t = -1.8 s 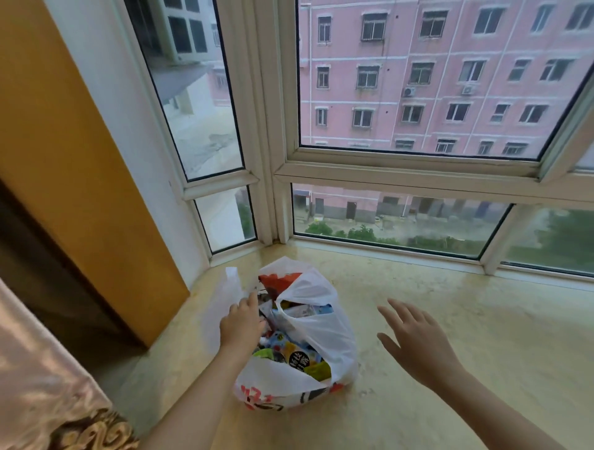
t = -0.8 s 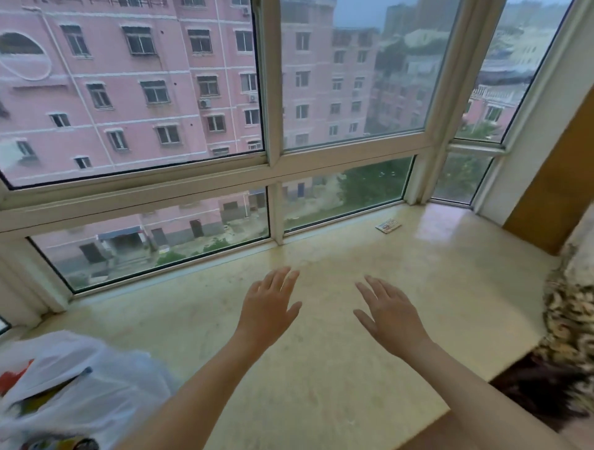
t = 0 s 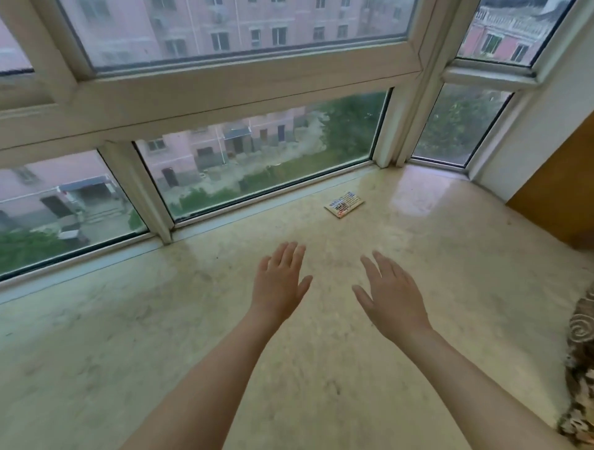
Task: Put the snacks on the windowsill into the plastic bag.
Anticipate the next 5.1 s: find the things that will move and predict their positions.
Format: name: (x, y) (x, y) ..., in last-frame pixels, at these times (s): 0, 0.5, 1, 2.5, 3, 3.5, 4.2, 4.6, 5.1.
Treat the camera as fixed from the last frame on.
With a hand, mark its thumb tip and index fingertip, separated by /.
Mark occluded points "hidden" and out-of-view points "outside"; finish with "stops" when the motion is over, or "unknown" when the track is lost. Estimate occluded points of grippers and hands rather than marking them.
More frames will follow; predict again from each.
tan snack packet: (343, 204) (343, 204) (338, 202) (307, 373) hidden hidden hidden hidden hidden
left hand: (312, 273)/(303, 241) (322, 235)/(315, 222) (322, 220)/(313, 209) (235, 433)/(216, 356) unknown
right hand: (356, 286)/(366, 257) (334, 235)/(341, 217) (323, 210)/(332, 208) (324, 385)/(323, 337) unknown

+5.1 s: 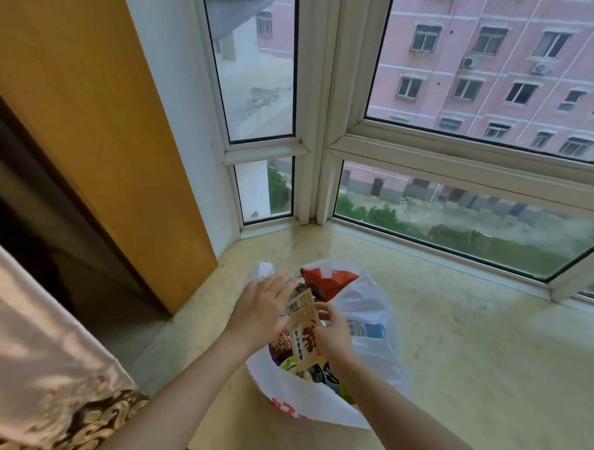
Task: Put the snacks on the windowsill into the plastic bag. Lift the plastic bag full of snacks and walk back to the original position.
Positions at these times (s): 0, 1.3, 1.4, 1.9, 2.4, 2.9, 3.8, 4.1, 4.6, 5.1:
white plastic bag of snacks: (329, 353) (311, 343) (315, 345) (330, 339) (386, 379) outside outside hidden hidden hidden
tan snack packet: (304, 329) (291, 342) (296, 345) (318, 340) (381, 385) outside hidden hidden hidden hidden
left hand: (286, 324)/(295, 285) (262, 277)/(273, 282) (273, 267)/(284, 270) (312, 245)/(323, 242) (357, 263)/(366, 264) (415, 335)/(425, 335) unknown
right hand: (313, 320)/(313, 302) (376, 301)/(368, 312) (403, 289)/(392, 293) (457, 300)/(437, 298) (560, 338)/(540, 328) outside unknown

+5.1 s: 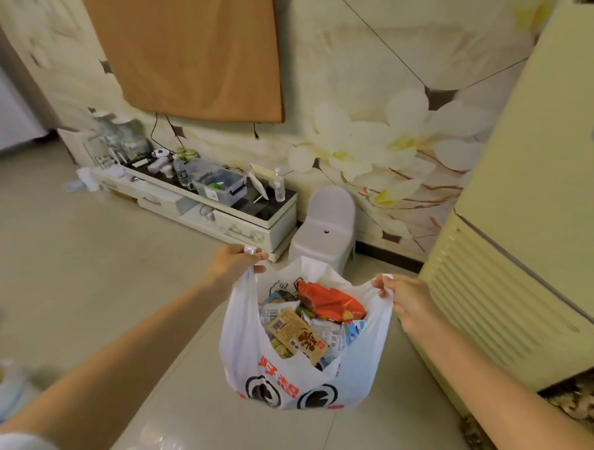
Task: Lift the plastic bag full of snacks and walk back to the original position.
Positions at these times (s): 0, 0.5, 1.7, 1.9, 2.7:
white plastic bag of snacks: (304, 336) (288, 252) (317, 174) (320, 176) (317, 179)
tan snack packet: (297, 337) (283, 252) (313, 175) (316, 177) (313, 179)
left hand: (266, 254)/(264, 255) (261, 200)/(259, 199) (305, 163)/(303, 164) (309, 168)/(305, 169) (310, 167)/(306, 169)
right hand: (382, 281)/(376, 280) (344, 217)/(340, 217) (343, 171)/(342, 168) (343, 174)/(344, 174) (339, 178)/(343, 177)

